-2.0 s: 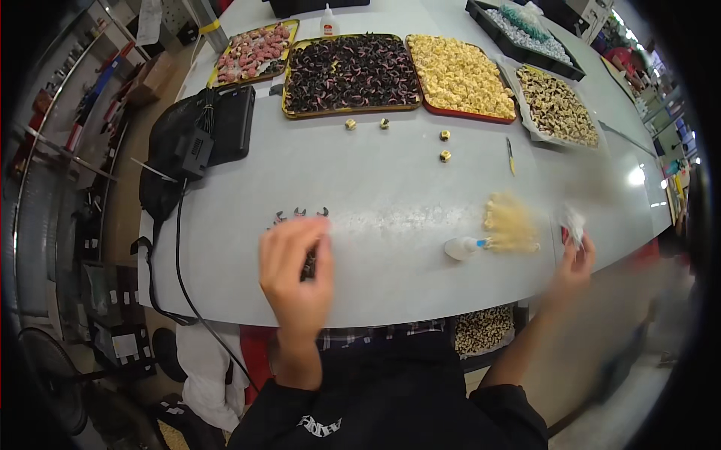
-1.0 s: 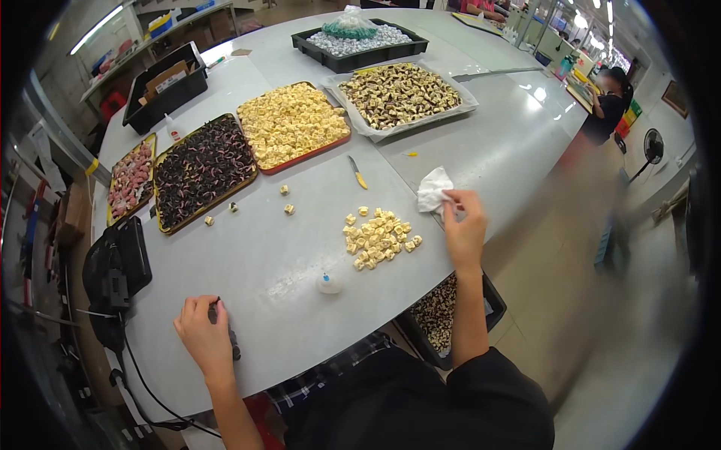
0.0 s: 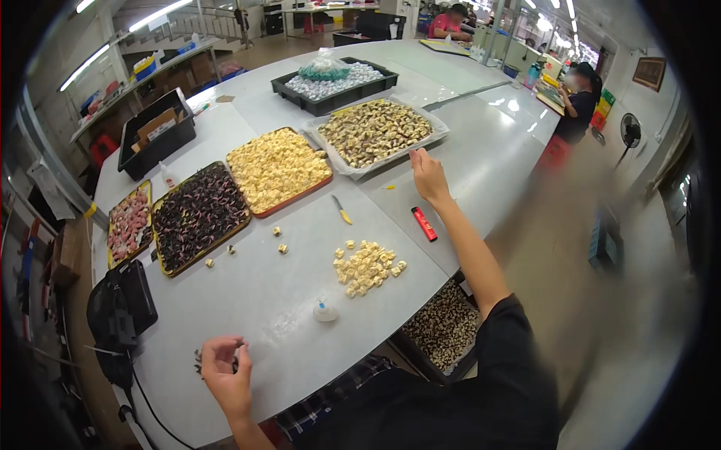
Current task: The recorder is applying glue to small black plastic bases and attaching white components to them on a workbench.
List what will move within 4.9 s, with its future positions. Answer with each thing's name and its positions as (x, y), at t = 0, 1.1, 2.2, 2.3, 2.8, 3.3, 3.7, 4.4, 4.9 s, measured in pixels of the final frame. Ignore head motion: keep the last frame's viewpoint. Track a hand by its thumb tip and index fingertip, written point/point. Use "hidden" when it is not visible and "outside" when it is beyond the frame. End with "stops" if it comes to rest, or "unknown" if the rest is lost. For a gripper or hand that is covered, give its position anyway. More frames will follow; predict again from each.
curved black plastic base: (240, 346) (306, 367) (296, 370) (294, 370) (302, 373) stops
left hand: (240, 347)/(234, 345) (305, 381)/(300, 369) (298, 372)/(288, 362) (299, 373)/(289, 363) (306, 377)/(297, 364) (313, 380)/(300, 365) stops
right hand: (414, 154)/(415, 161) (319, 372)/(305, 364) (330, 328)/(332, 301) (328, 328)/(329, 305) (346, 305)/(328, 306) (331, 319)/(326, 317) (331, 320)/(327, 318) (334, 319)/(331, 318) (336, 318)/(333, 317)

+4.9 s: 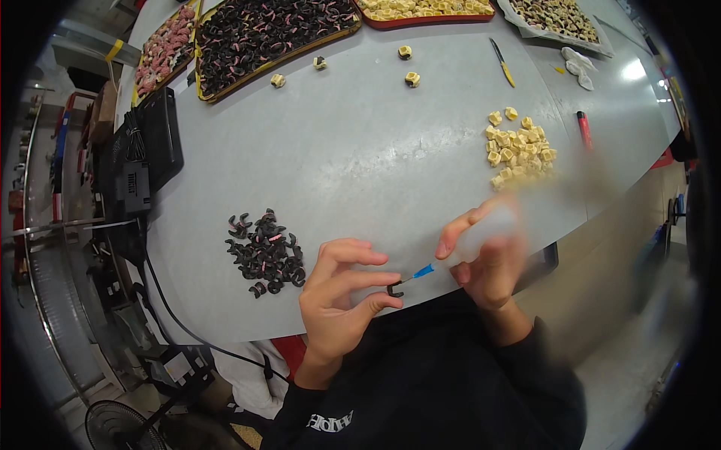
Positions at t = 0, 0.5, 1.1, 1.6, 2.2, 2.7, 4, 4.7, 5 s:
glue bottle with blue nozzle: (479, 236) (472, 216) (463, 207) stops
curved black plastic base: (393, 289) (379, 287) (382, 285) (394, 292) (398, 309) (401, 308) (403, 316) (396, 308) (393, 305)
cream-white plastic component: hidden hidden (527, 178) (556, 241) (410, 305) (411, 304) (412, 312) (406, 335) (405, 332)
left hand: (406, 300)/(395, 275) (397, 300)/(383, 278) (393, 295)/(381, 275) (401, 298)/(390, 280) (405, 311)/(394, 298) (406, 308)/(399, 299) (403, 308)/(405, 301) (403, 323)/(406, 321) (401, 324)/(404, 329)
right hand: (503, 238)/(479, 221) (463, 230)/(492, 203) (531, 191)/(541, 177) (548, 229)/(570, 214) (421, 302)/(402, 290) (419, 301)/(403, 293) (415, 320)/(395, 306) (405, 344)/(399, 325) (405, 340)/(394, 321)

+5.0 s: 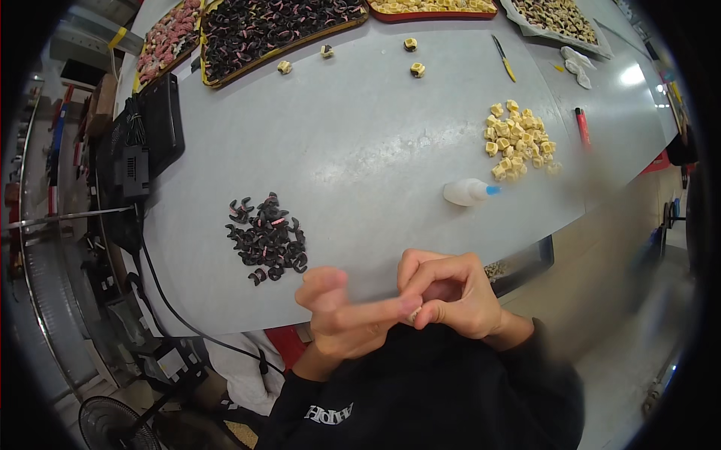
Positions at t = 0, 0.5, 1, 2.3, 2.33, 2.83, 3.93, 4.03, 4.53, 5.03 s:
glue bottle with blue nozzle: (466, 192) (466, 192) (466, 192) (466, 192) (466, 192) (466, 192) (466, 192) (464, 193) (480, 218) (471, 229)
curved black plastic base: (400, 286) (395, 281) (405, 302) (385, 263) (384, 262) (311, 51) stops
cream-white plastic component: (413, 314) (403, 279) (406, 304) (394, 279) (390, 261) (314, 51) stops
curved black plastic base: hidden hidden (257, 275) (257, 275) (257, 275) (267, 271) (260, 277) (276, 279) (383, 285) (395, 289)
left hand: (405, 311)/(407, 316) (405, 290)/(393, 267) (402, 305)/(394, 294) (381, 299)/(377, 287) (372, 294)/(365, 281) (269, 286)/(255, 274) (265, 291)/(253, 283) (294, 294)/(278, 285) (400, 296)/(376, 270) (406, 295)/(388, 272)
right hand: (412, 323)/(400, 305) (416, 276)/(386, 276) (411, 323)/(396, 289) (391, 296)/(378, 275) (385, 284)/(373, 257) (501, 267)/(511, 252) (488, 211)/(508, 172) (471, 209)/(487, 166) (494, 210)/(476, 188) (498, 220)/(465, 211)

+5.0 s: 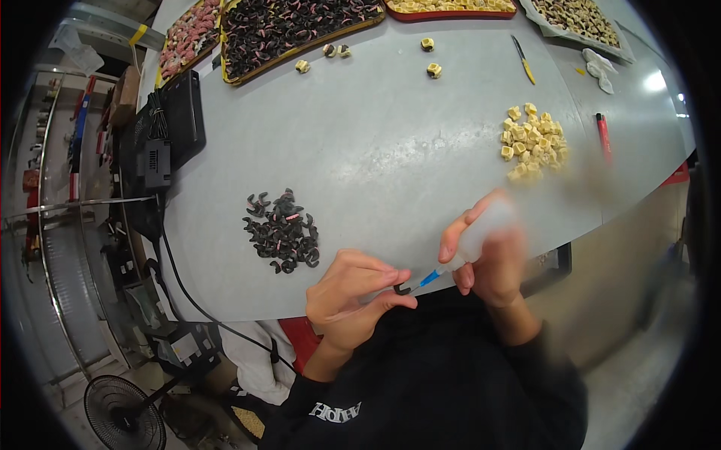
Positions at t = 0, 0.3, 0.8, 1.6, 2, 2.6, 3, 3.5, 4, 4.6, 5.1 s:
glue bottle with blue nozzle: (477, 235) (475, 236) (472, 237) (477, 239) (476, 238) (500, 221) (464, 213) stops
curved black plastic base: (401, 289) (403, 290) (403, 290) (403, 289) (403, 289) (378, 286) (374, 287) (381, 286) (384, 287) (387, 283) (358, 273)
cream-white plastic component: hidden hidden hidden hidden hidden hidden hidden (519, 175) (450, 292) (395, 282) (358, 279)

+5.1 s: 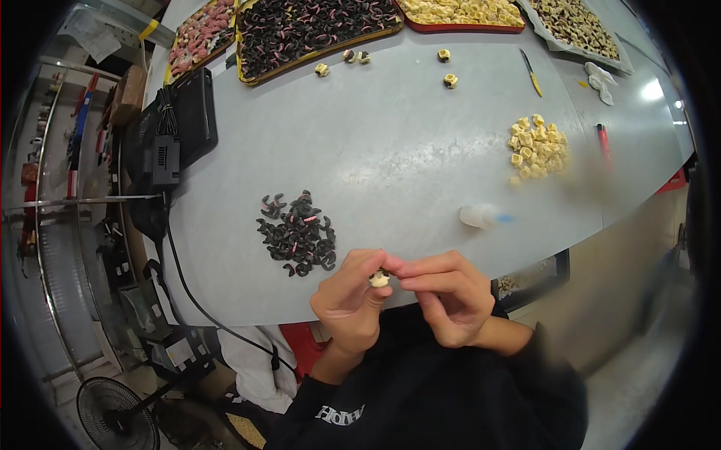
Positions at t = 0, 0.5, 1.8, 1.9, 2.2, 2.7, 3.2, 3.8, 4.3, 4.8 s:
glue bottle with blue nozzle: (480, 216) (480, 216) (480, 216) (480, 216) (480, 216) (480, 216) (480, 216) (480, 216) (470, 237) (506, 237)
curved black plastic base: (381, 273) (392, 289) (414, 318) (417, 319) (408, 296) (358, 63) stops
cream-white plastic component: (380, 280) (393, 295) (419, 322) (422, 323) (414, 296) (359, 60) stops
curved black plastic base: hidden (289, 268) (289, 268) (289, 268) (289, 268) (288, 264) (282, 267) (288, 279) (386, 287) (411, 290)
left hand: (398, 286)/(384, 256) (401, 304)/(378, 251) (416, 328)/(383, 260) (418, 328)/(384, 259) (410, 314)/(378, 271) (291, 274)/(283, 264) (282, 280)/(282, 272) (293, 277)/(279, 275) (394, 300)/(374, 276) (425, 308)/(407, 280)
right hand: (425, 283)/(412, 285) (434, 293)/(430, 275) (417, 306)/(414, 307) (418, 307)/(415, 307) (419, 284)/(411, 279) (431, 262)/(432, 235) (520, 257)/(522, 248) (490, 228)/(508, 190) (467, 249)/(462, 191) (540, 233)/(509, 210)

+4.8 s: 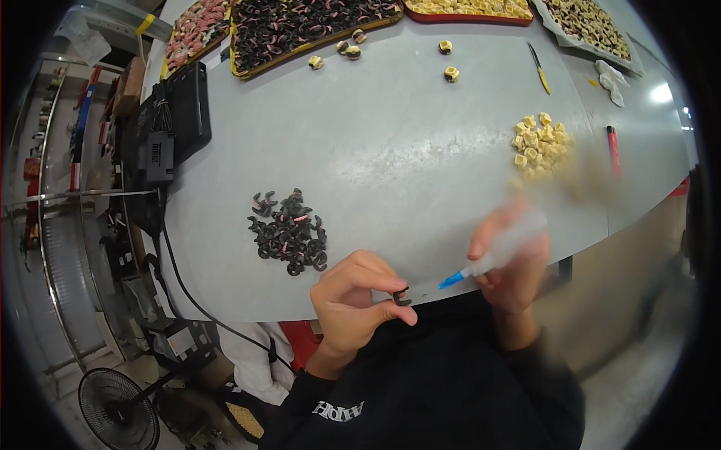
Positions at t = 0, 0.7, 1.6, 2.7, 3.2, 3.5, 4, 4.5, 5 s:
glue bottle with blue nozzle: (505, 246) hidden (498, 252) (472, 207) stops
cream-white plastic component: hidden hidden hidden hidden hidden (526, 171) (519, 195) (524, 240) (421, 299)

